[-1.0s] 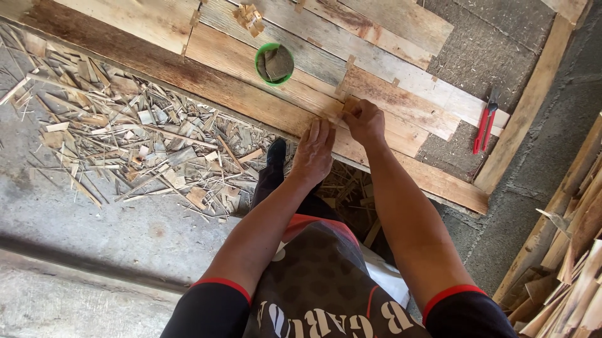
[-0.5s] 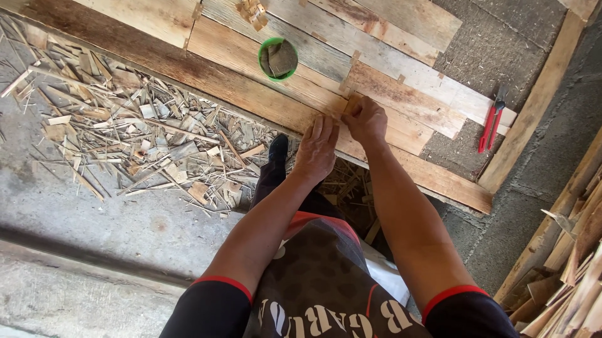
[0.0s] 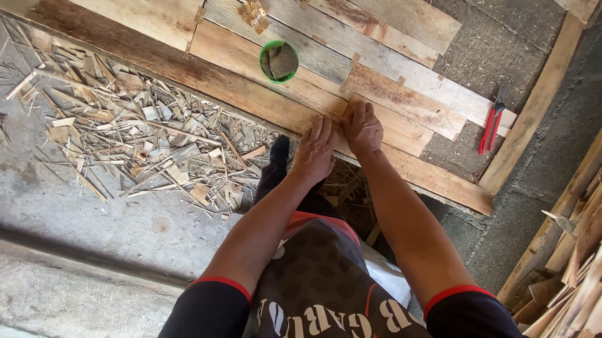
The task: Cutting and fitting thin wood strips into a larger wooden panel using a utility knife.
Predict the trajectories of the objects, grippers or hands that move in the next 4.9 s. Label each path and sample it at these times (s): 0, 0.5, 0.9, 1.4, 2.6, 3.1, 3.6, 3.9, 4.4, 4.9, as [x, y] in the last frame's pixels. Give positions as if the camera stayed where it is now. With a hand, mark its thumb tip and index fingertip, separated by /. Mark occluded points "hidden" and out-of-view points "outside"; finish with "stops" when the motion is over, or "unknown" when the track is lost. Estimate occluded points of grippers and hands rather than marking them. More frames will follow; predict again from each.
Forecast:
small piece of brown paper tape: [347, 111] [340, 118] [344, 120] [350, 120] [341, 122] [336, 130] [336, 130] [336, 130] [336, 130] hidden
left hand: [333, 157]/[334, 127] [334, 157]/[336, 126] [336, 159]/[336, 124] [299, 172]/[296, 152] [242, 178]/[272, 196] [237, 171]/[261, 188] [247, 158]/[267, 173] [253, 154]/[262, 163] [254, 141]/[261, 143] [226, 117]/[248, 126]
right hand: [339, 120]/[355, 113] [337, 121]/[351, 112] [343, 129]/[355, 115] [360, 122]/[365, 118] [339, 120]/[358, 114] [336, 142]/[357, 120] [364, 163]/[380, 148] [411, 159]/[431, 146] [462, 157]/[482, 147] [438, 134]/[456, 124]

